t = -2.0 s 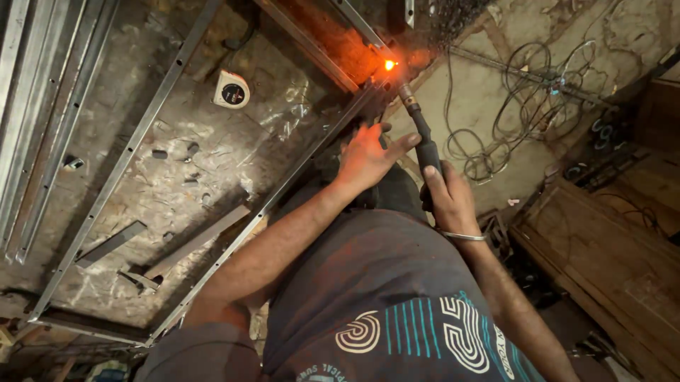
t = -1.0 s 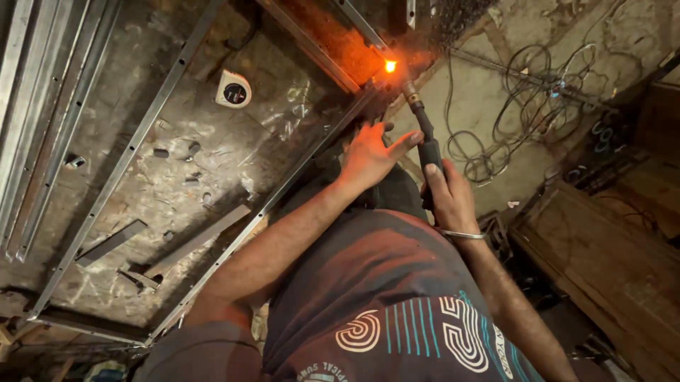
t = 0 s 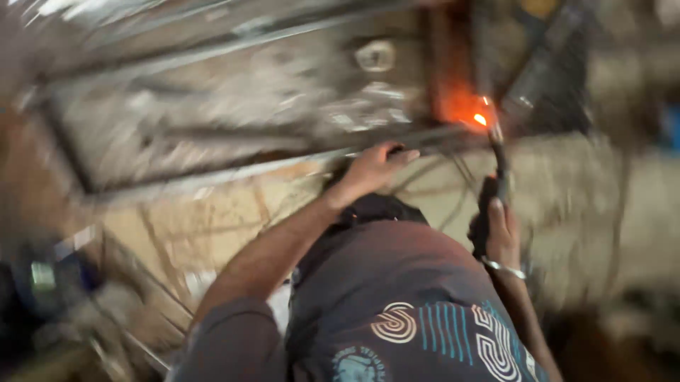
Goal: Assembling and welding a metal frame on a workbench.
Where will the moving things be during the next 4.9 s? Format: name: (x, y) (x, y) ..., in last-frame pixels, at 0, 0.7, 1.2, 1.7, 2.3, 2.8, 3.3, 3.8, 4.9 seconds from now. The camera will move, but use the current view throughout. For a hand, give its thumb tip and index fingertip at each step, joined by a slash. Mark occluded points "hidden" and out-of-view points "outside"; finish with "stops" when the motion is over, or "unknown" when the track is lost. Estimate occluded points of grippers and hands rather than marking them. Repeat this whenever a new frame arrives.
black welding torch: (498, 178) (136, 244) (19, 249) outside outside outside outside outside (22, 261)
left hand: (412, 157)/(399, 151) (121, 191)/(143, 191) (107, 191)/(122, 198) (121, 196)/(133, 207) (127, 211)/(137, 218) (122, 210)/(135, 219) (151, 198)/(172, 206) (155, 204)/(177, 211) (162, 200)/(184, 208)
right hand: (495, 201)/(481, 200) (286, 185)/(305, 198) (198, 180)/(221, 184) (146, 192)/(172, 185) (149, 215)/(153, 195) (158, 203)/(169, 187) (153, 219)/(160, 201) (158, 219)/(169, 202) (170, 188)/(187, 174)

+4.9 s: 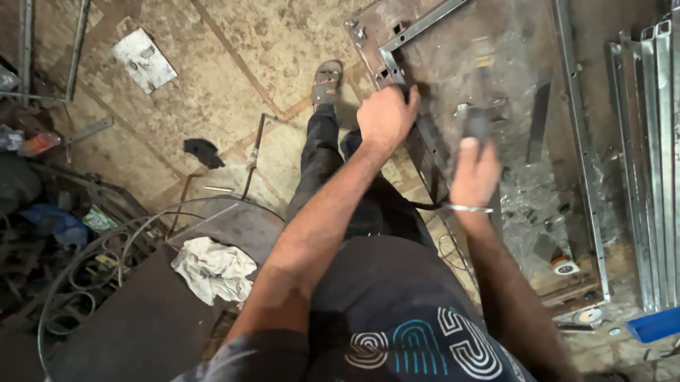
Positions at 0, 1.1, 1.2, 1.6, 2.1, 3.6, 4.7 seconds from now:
black welding torch: (480, 115) (497, 80) stops
left hand: (417, 88)/(399, 104) (411, 97)/(398, 106) (413, 94)/(399, 103) (421, 94)/(406, 101) (420, 111)/(409, 117) (420, 103)/(410, 111) (423, 102)/(409, 113)
right hand: (468, 139)/(470, 135) (386, 44)/(390, 42) (385, 43)/(389, 39) (388, 43)/(392, 39) (392, 63)/(398, 54) (393, 56)/(399, 50) (432, 71)/(458, 56)

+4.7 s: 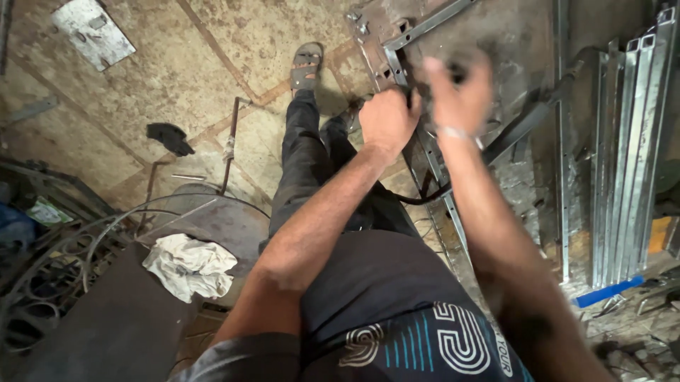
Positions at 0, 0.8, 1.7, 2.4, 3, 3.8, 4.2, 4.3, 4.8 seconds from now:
black welding torch: (540, 108) (513, 146) (409, 110) (385, 115) (391, 127) (362, 43) outside outside outside
left hand: (419, 96)/(403, 107) (420, 90)/(403, 108) (416, 96)/(399, 104) (400, 114)/(393, 122) (397, 114)/(386, 130) (365, 73)/(355, 84) (370, 39)/(355, 58) (380, 18)/(358, 44) outside
right hand: (434, 66)/(463, 51) (496, 167)/(500, 156) (431, 147)/(439, 144) (413, 154)/(424, 151) (421, 164)/(429, 164) (386, 113)/(395, 94) (413, 87)/(417, 71) (452, 75)/(450, 61) outside

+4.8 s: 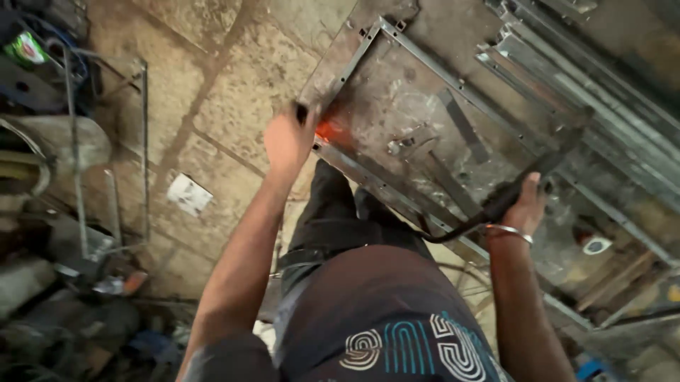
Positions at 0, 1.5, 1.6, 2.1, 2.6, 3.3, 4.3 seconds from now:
black welding torch: (533, 175) (562, 115) (561, 115) (552, 110) (494, 94) (417, 71) (419, 61)
left hand: (321, 107)/(302, 105) outside outside outside (387, 4)/outside (412, 54)/(389, 55) (417, 44)/(392, 51)
right hand: (537, 172)/(524, 180) (529, 121)/(573, 130) (531, 124)/(571, 134) (525, 118)/(564, 125) (494, 118)/(485, 125) (425, 90)/(420, 103) (426, 78)/(422, 93)

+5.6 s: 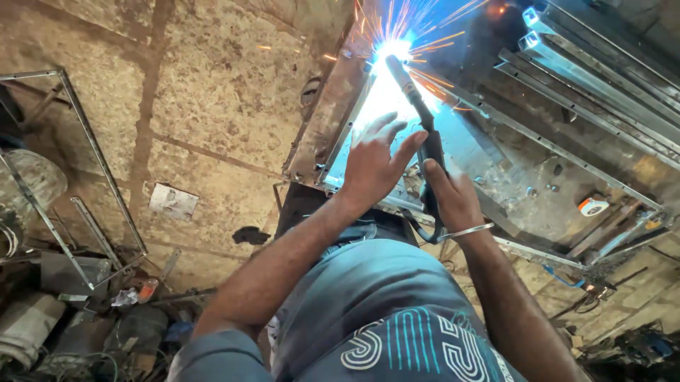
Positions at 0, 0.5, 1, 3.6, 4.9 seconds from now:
black welding torch: (430, 138) (498, 196) (499, 381) hidden hidden
rectangular metal tube frame: (481, 161) (481, 161) (481, 161) (554, 301) (571, 301)
left hand: (422, 140)/(403, 125) (457, 168)/(439, 141) (542, 215)/(512, 181) (344, 144)/(333, 135) (472, 162)/(455, 146)
right hand: (430, 161)/(424, 172) (494, 229)/(480, 217) outside (656, 345)/(655, 348) unknown

